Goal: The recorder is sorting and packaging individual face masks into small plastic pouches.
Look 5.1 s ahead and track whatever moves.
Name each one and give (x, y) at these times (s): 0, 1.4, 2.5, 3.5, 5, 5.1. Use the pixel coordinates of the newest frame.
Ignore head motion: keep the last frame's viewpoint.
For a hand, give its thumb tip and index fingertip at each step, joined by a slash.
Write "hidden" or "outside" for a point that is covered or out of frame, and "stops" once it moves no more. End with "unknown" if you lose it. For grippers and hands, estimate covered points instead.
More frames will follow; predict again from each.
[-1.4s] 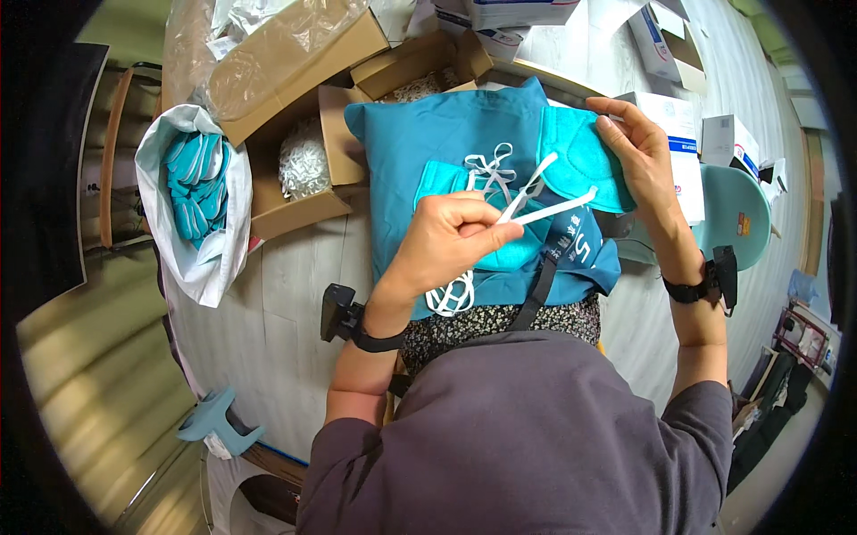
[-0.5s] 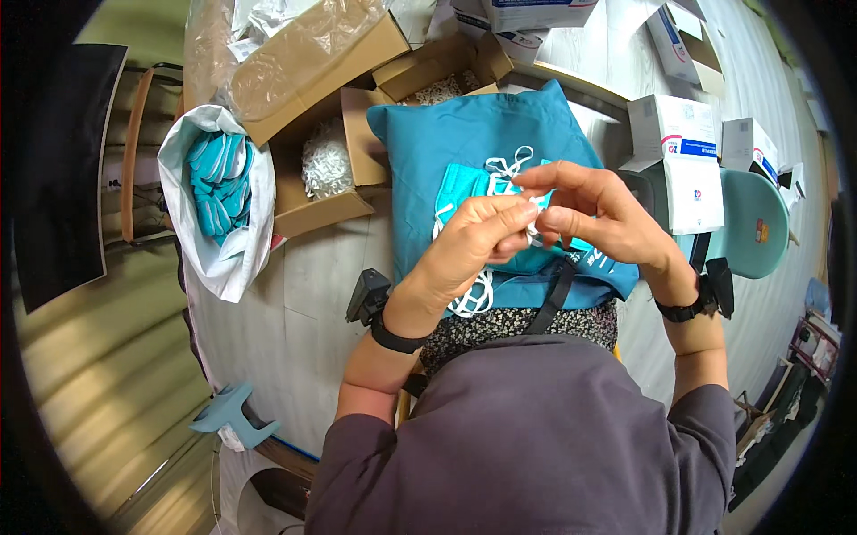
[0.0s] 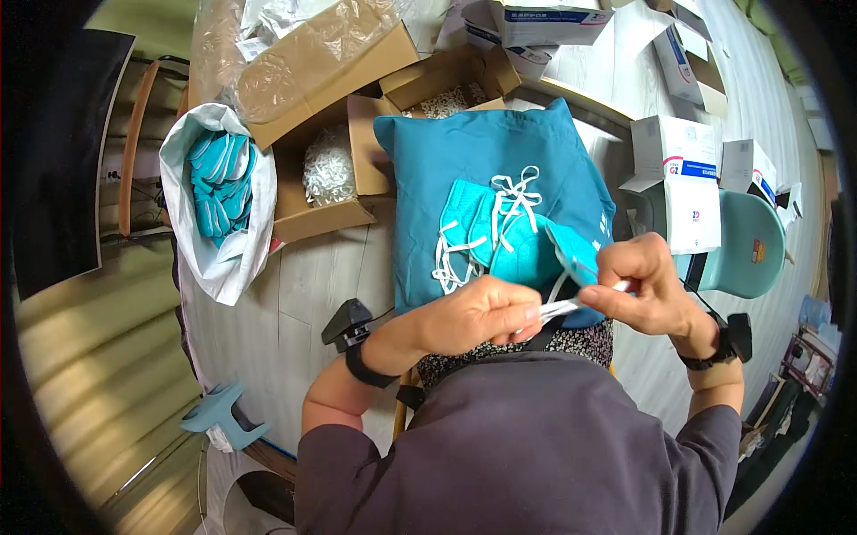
teal folded face mask: (573, 254) (562, 241) (563, 243) (555, 248) (521, 250) (532, 251)
left hand: (540, 310)/(515, 341) (519, 183)/(537, 203) (520, 146)/(515, 147) (559, 253)/(551, 250) (468, 257)/(479, 250) (472, 257)/(495, 246)
right hand: (584, 298)/(623, 302) (587, 171)/(592, 205) (592, 165)/(582, 192) (556, 228)/(559, 226) (562, 220)/(555, 204) (570, 208)/(562, 185)

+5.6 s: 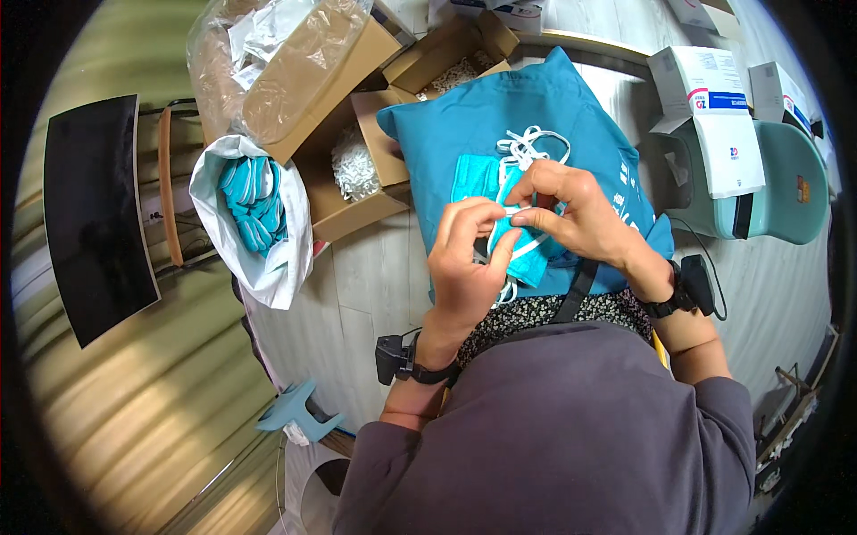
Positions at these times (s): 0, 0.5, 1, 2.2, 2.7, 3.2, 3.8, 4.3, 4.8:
teal folded face mask: (522, 247) (518, 234) (474, 193) (484, 286) (517, 285) (489, 285) (519, 298) (492, 304) (480, 299)
teal folded face mask: (543, 230) (543, 230) (543, 230) (543, 230) (528, 223) (510, 202) (517, 213) (527, 250) (506, 235)
left hand: (514, 233)/(501, 207) (525, 243)/(504, 248) (450, 219)/(457, 228) (493, 221)/(499, 222) (524, 225)/(516, 227) (487, 219)/(487, 222) (519, 237)/(512, 241) (483, 256)/(505, 242) (456, 235)/(447, 223)
right hand: (520, 218)/(520, 204) (525, 233)/(535, 222) (570, 166)/(553, 149) (554, 201)/(554, 189) (515, 208)/(523, 198) (541, 163)/(535, 146) (516, 214)/(524, 210) (557, 165)/(541, 140) (504, 227)/(509, 223)

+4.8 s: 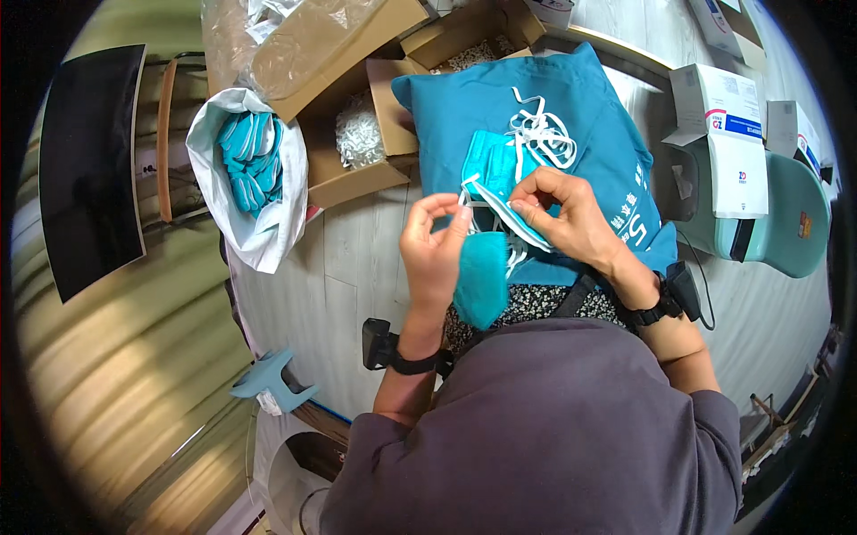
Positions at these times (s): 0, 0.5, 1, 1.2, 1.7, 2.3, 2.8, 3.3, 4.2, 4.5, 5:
teal folded face mask: (482, 281) (484, 321) (485, 311) (452, 320) (425, 333) (500, 314) (505, 312) (492, 307) (475, 286) (493, 305) (491, 307)
teal folded face mask: (516, 218) (507, 233) (492, 207) (450, 221) (429, 298) (497, 310) (505, 308) (493, 302) (477, 285) (495, 301) (492, 304)
teal folded face mask: (509, 174) (509, 174) (509, 174) (509, 174) (536, 214) (520, 185) (514, 210) (511, 204) (515, 268) (529, 264) (503, 216)
left hand: (466, 210)/(457, 197) (497, 239)/(489, 261) (498, 238)/(497, 216) (451, 249)/(448, 234) (416, 254)/(433, 259) (509, 221)/(522, 226) (501, 234)/(509, 227) (500, 239)/(508, 229) (488, 221)/(490, 206) (489, 227)/(492, 237) (480, 233)/(487, 239)
right hand: (517, 209)/(522, 205) (567, 143)/(567, 141) (520, 238)/(526, 228) (579, 162)/(579, 155) (534, 183)/(525, 163) (560, 241)/(553, 229) (568, 160)/(566, 159) (516, 193)/(523, 184) (510, 239)/(501, 210) (508, 227)/(509, 217) (560, 160)/(555, 142)

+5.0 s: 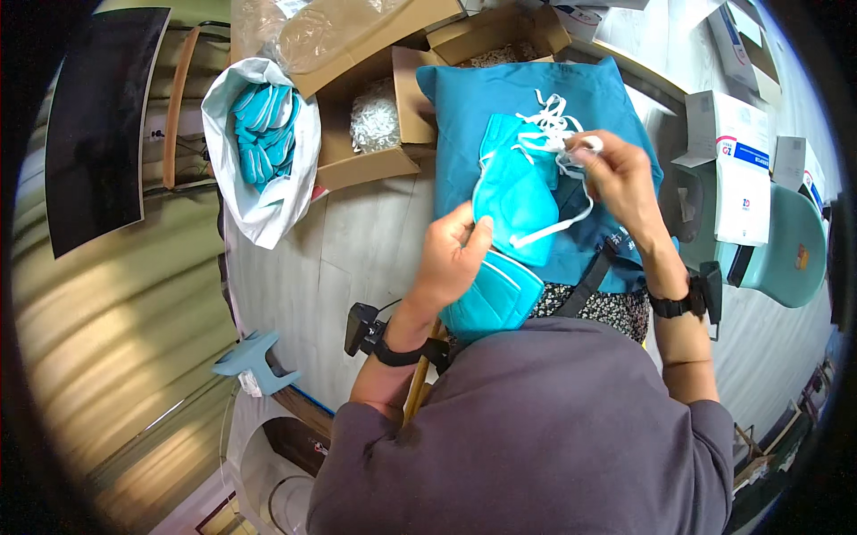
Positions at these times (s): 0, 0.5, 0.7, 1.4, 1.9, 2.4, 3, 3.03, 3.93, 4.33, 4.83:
teal folded face mask: (495, 297) (501, 293) (460, 294) (432, 290) (502, 275) (504, 258) (512, 283) (512, 282) (489, 292) (499, 285) (503, 276)
teal folded face mask: (499, 292) (505, 288) (463, 289) (439, 284) (506, 270) (507, 254) (516, 278) (516, 278) (495, 288) (503, 281) (505, 272)
teal folded face mask: (517, 207) (506, 190) (463, 204) (439, 271) (503, 265) (507, 251) (515, 276) (515, 276) (496, 286) (504, 278) (507, 269)
teal folded face mask: (509, 138) (509, 138) (509, 138) (496, 144) (488, 170) (472, 139) (458, 177) (458, 176) (497, 188) (499, 188) (470, 170)
left hand: (492, 222)/(498, 229) (490, 223)/(496, 210) (441, 228)/(448, 215) (415, 210)/(440, 247) (504, 193)/(504, 210) (478, 190)/(481, 186) (494, 198)/(496, 197) (495, 201)/(497, 199) (500, 214)/(494, 206) (495, 206)/(491, 206) (461, 193)/(473, 202)
right hand: (576, 161)/(572, 143) (549, 210)/(540, 202) (587, 160)/(587, 157) (501, 161)/(511, 155) (523, 177)/(527, 173) (506, 185)/(517, 176) (528, 163)/(532, 162) (531, 155)/(535, 154) (515, 166)/(515, 144) (508, 188)/(518, 175) (502, 207)/(507, 194)

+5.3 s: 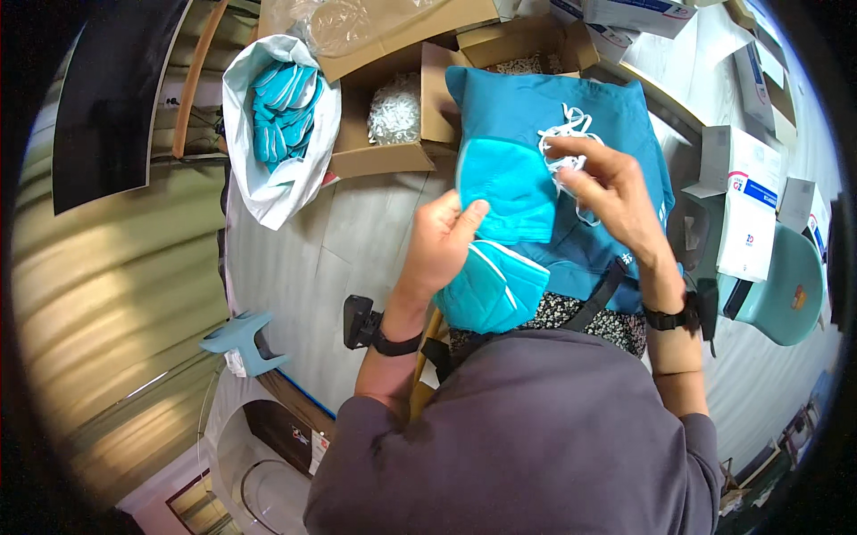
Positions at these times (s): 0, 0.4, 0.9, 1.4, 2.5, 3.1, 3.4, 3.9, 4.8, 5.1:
teal folded face mask: (491, 288) (500, 205) (503, 120) (300, 118) hidden hidden hidden hidden hidden hidden
teal folded face mask: (495, 284) (502, 203) (504, 118) (300, 116) hidden hidden hidden hidden hidden hidden
teal folded face mask: (498, 281) (505, 201) (504, 116) (300, 114) hidden hidden hidden hidden hidden hidden
teal folded face mask: (508, 191) (507, 198) (504, 114) (300, 113) hidden hidden hidden hidden hidden hidden
bunch of white elastic straps: (573, 150) (573, 150) (573, 150) (573, 150) (554, 196) (397, 94) (396, 114) stops
stack of white and blue mask pouches: hidden hidden hidden hidden outside outside outside outside outside (616, 88)
left hand: (481, 206)/(490, 207) (436, 150)/(469, 165) (501, 140)/(502, 136) (279, 137)/(286, 140) (562, 193)/(566, 162) (413, 118)/(378, 82) (537, 109)/(510, 77) (530, 98)/(508, 78) (527, 91)/(511, 74) (554, 93)/(540, 63)
right hand: (558, 173)/(553, 158) (526, 220)/(521, 189) (569, 150)/(570, 117) (620, 163)/(615, 152) (565, 200)/(550, 171) (635, 148)/(627, 138) (661, 47)/(655, 50) outside outside (641, 122)/(629, 111)

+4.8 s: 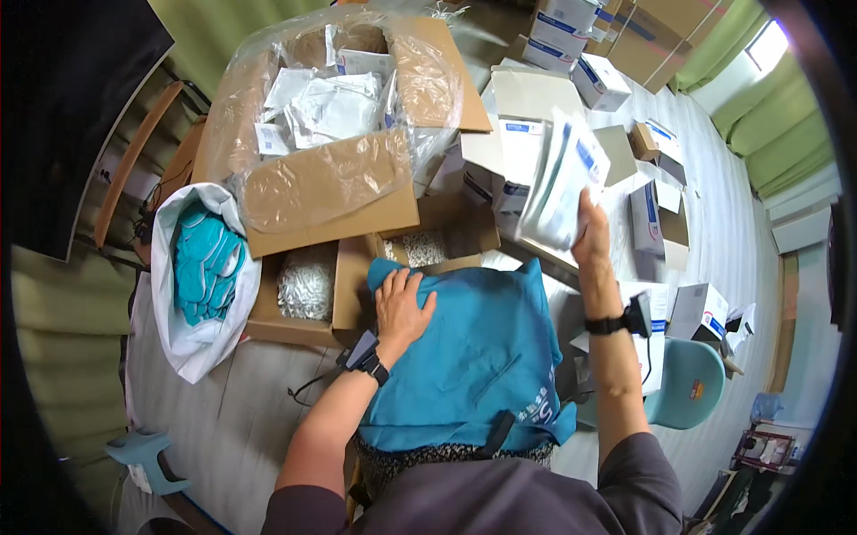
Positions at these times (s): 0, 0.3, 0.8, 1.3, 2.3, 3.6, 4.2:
stack of white and blue mask pouches: (565, 181) (513, 328) (488, 427) (463, 437) (464, 448) (456, 442) (451, 421)
left hand: (432, 294)/(419, 276) (459, 328)/(450, 293) (460, 415)/(470, 384) (450, 408)/(470, 378) (485, 441)/(476, 441) (489, 462)/(487, 463) (466, 354)/(457, 342)
right hand: (582, 190)/(569, 178) (531, 332)/(521, 318) (528, 377)/(538, 363) (495, 389)/(501, 380) (500, 375)/(509, 378) (482, 376)/(490, 381) (494, 362)/(490, 370)

